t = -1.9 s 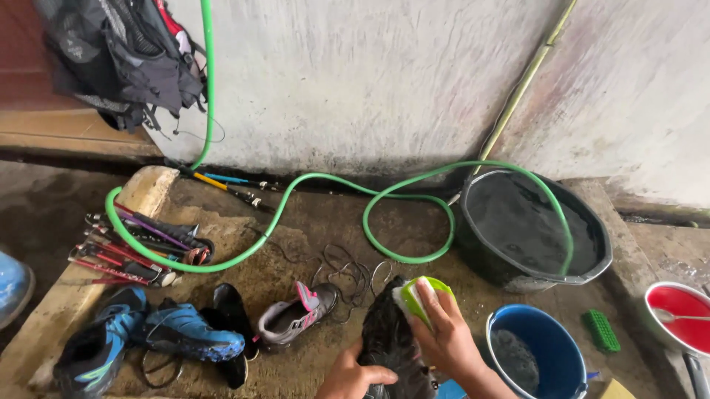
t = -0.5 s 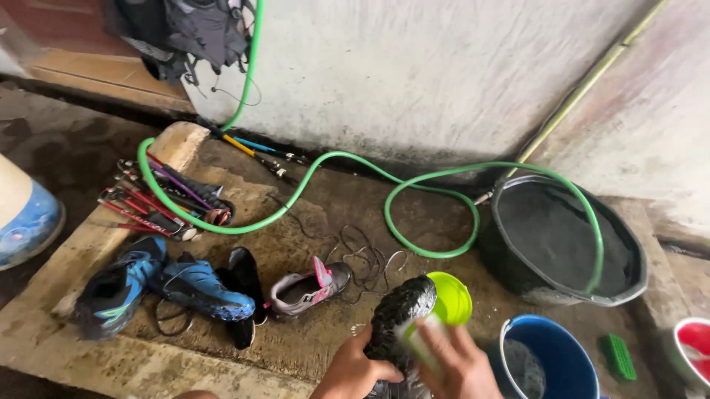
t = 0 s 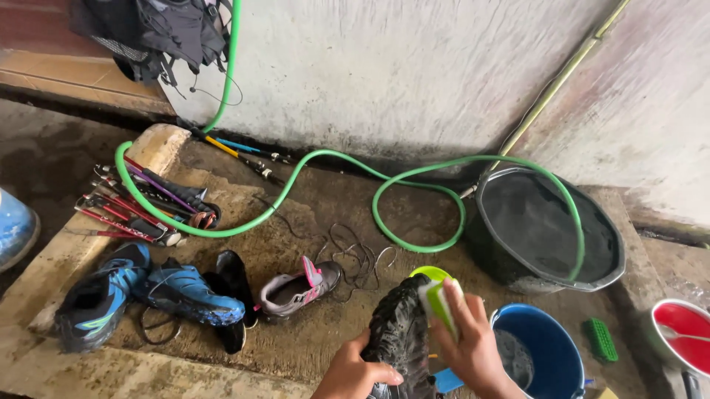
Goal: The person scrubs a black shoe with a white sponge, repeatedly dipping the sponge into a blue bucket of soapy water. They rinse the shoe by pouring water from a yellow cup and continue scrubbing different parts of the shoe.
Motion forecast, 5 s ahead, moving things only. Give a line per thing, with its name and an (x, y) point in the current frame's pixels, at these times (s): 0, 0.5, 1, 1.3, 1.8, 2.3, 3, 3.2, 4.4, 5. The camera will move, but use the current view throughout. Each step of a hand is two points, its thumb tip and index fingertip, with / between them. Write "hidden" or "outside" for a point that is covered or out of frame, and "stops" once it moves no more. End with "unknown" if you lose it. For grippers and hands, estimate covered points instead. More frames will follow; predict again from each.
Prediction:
grey and pink hiking shoe with black sole: (401, 338) (393, 330) (408, 342) (400, 326) (375, 314) (359, 315) (357, 313) (359, 315) (408, 360) (421, 350)
lime green scrub brush with white bristles: (438, 308) (405, 368) (443, 313) (405, 363) (392, 376) (408, 332) (392, 350) (395, 351) (430, 307) (457, 301)
left hand: (393, 375)/(395, 340) (378, 372)/(391, 344) (384, 379)/(396, 357) (385, 372)/(391, 348) (370, 321)/(373, 325) (366, 320)/(358, 309) (352, 318)/(357, 319) (346, 315)/(365, 323) (395, 376)/(409, 334) (391, 371)/(400, 348)
right hand: (430, 327)/(441, 288) (408, 384)/(408, 340) (447, 309)/(447, 295) (405, 371)/(402, 334) (384, 388)/(387, 345) (399, 349)/(408, 310) (387, 372)/(398, 337) (380, 374)/(395, 337) (430, 327)/(440, 290) (453, 301)/(468, 279)

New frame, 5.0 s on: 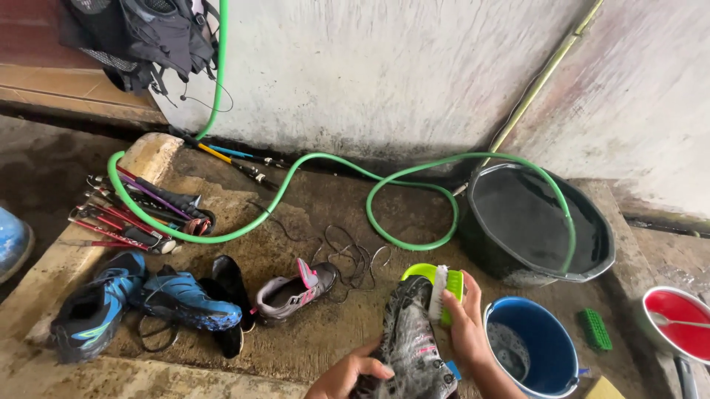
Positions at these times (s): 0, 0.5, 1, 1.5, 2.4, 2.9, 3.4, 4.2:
grey and pink hiking shoe with black sole: (413, 344) (398, 350) (394, 350) (390, 345) (386, 348) (391, 343) (400, 347) (388, 349)
lime green scrub brush with white bristles: (447, 295) (424, 292) (420, 310) (413, 318) (405, 315) (422, 293) (431, 299) (428, 316)
left hand: (384, 365)/(393, 343) (396, 371)/(387, 360) (385, 370)/(384, 365) (383, 365)/(373, 353) (383, 326)/(385, 323) (387, 329)/(386, 323) (396, 343)/(397, 341) (387, 349)/(369, 328)
right hand: (444, 295)/(458, 273) (419, 318)/(418, 281) (413, 332)/(411, 305) (412, 346)/(402, 319) (397, 332)/(399, 302) (410, 308)/(419, 279) (431, 296)/(436, 273) (417, 337)/(409, 306)

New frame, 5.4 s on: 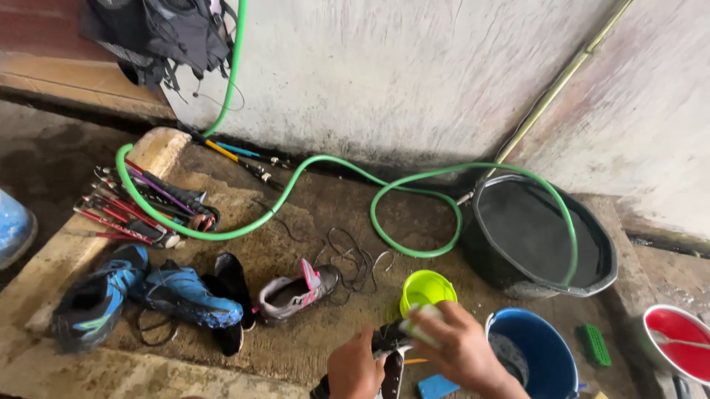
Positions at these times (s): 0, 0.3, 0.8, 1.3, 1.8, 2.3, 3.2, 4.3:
grey and pink hiking shoe with black sole: (384, 357) (387, 365) (389, 361) (402, 361) (378, 348) (373, 348) (369, 329) (372, 342)
lime green scrub brush with white bristles: (423, 326) (427, 331) (439, 327) (446, 324) (415, 332) (402, 342) (374, 375) (403, 338)
left hand: (382, 357)/(376, 338) (379, 365)/(375, 337) (388, 358)/(375, 344) (398, 356)/(390, 334) (380, 324)/(384, 325) (373, 322)/(378, 337) (369, 321)/(355, 319) (364, 318)/(365, 331)
right hand: (412, 345)/(409, 314) (418, 347)/(408, 319) (429, 347)/(424, 314) (443, 333)/(442, 302) (411, 332)/(416, 308) (400, 338)/(401, 317) (372, 382)/(371, 346) (400, 343)/(404, 320)

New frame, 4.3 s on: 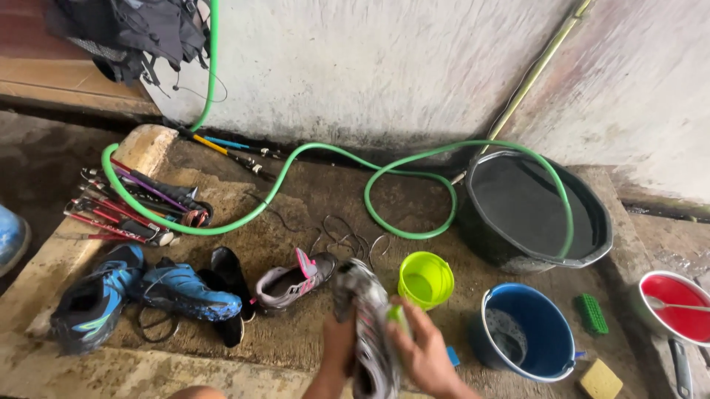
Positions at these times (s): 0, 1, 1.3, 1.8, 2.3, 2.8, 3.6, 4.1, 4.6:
grey and pink hiking shoe with black sole: (367, 327) (340, 313) (354, 309) (377, 310) (359, 310) (362, 299) (383, 333) (386, 315) (388, 321)
lime green scrub brush with white bristles: (396, 321) (389, 349) (410, 342) (415, 338) (412, 308) (385, 345) (491, 333) (418, 316) (385, 361)
left hand: (358, 304)/(360, 316) (322, 294)/(330, 309) (341, 291)/(334, 282) (362, 296)/(376, 290) (374, 311)/(338, 285) (368, 302)/(343, 282) (388, 340)/(373, 328) (371, 291)/(376, 291) (378, 316)/(391, 312)
right hand: (393, 327)/(397, 303) (387, 358)/(392, 324) (403, 327)/(402, 308) (415, 326)/(424, 304) (403, 314)/(415, 282) (385, 351)/(395, 314) (486, 336)/(495, 325) (425, 333)/(431, 280) (387, 371)/(384, 332)

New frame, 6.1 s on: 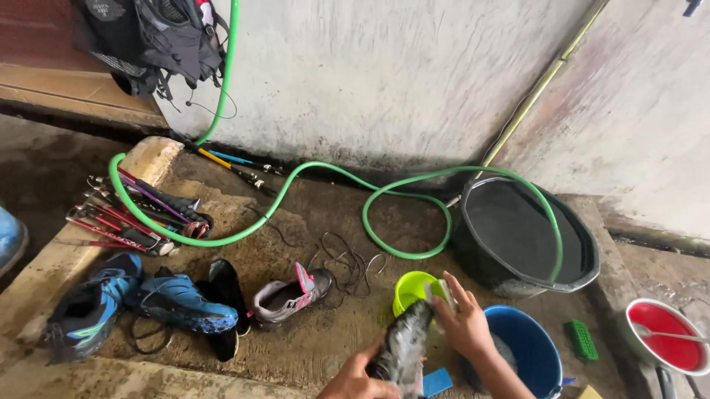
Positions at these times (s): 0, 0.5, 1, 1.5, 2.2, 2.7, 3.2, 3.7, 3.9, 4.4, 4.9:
grey and pink hiking shoe with black sole: (402, 352) (406, 350) (388, 352) (367, 384) (356, 384) (365, 384) (358, 388) (364, 387) outside (364, 387) (365, 388)
lime green scrub brush with white bristles: (440, 296) (427, 302) (424, 338) (388, 373) (382, 398) outside outside (360, 384) (377, 352) (349, 378) (342, 385)
left hand: (396, 388)/(404, 340) (386, 378)/(400, 368) (374, 360)/(383, 336) (386, 392)/(357, 363) (360, 390)/(343, 389) (374, 386)/(359, 380) (380, 380)/(376, 381) (338, 367)/(367, 380) (338, 370)/(365, 380) (325, 368)/(364, 367) (334, 368)/(360, 374)
right hand: (432, 303)/(440, 277) (422, 319)/(435, 291) (422, 324)/(420, 309) outside/(383, 365) outside/(391, 384) outside/(385, 392) outside/(383, 388) (355, 381)/(367, 357) (364, 352)/(378, 345) (344, 370)/(366, 353) (353, 379)/(357, 356)

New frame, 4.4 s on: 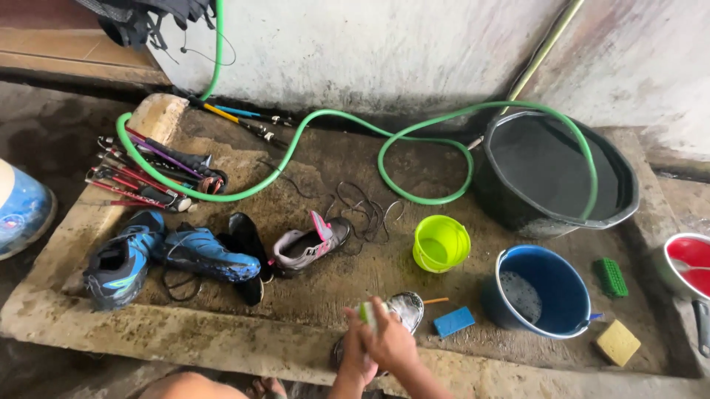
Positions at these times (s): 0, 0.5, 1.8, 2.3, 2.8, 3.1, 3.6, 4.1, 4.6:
grey and pink hiking shoe with black sole: (384, 324) (385, 324) (366, 332) (373, 326) (370, 328) (370, 331) (375, 326) (375, 326) (368, 327)
lime green scrub brush with white bristles: (368, 316) (362, 322) (391, 291) (403, 294) (403, 288) (386, 296) (416, 301) (417, 295) (394, 280)
left hand: (344, 307)/(383, 306) (353, 307)/(379, 312) (352, 304)/(387, 303) (366, 301)/(384, 314) (380, 304)/(390, 309) (366, 302)/(381, 302) (380, 301)/(383, 305) (372, 296)/(394, 305) (371, 306)/(386, 303)
right hand: (362, 309)/(384, 293) (372, 316)/(376, 296) (389, 296)/(400, 275) (398, 296)/(409, 281) (397, 291)/(407, 270) (384, 301)/(380, 281) (412, 305)/(428, 289) (410, 295)/(430, 280) (383, 288)/(391, 268)

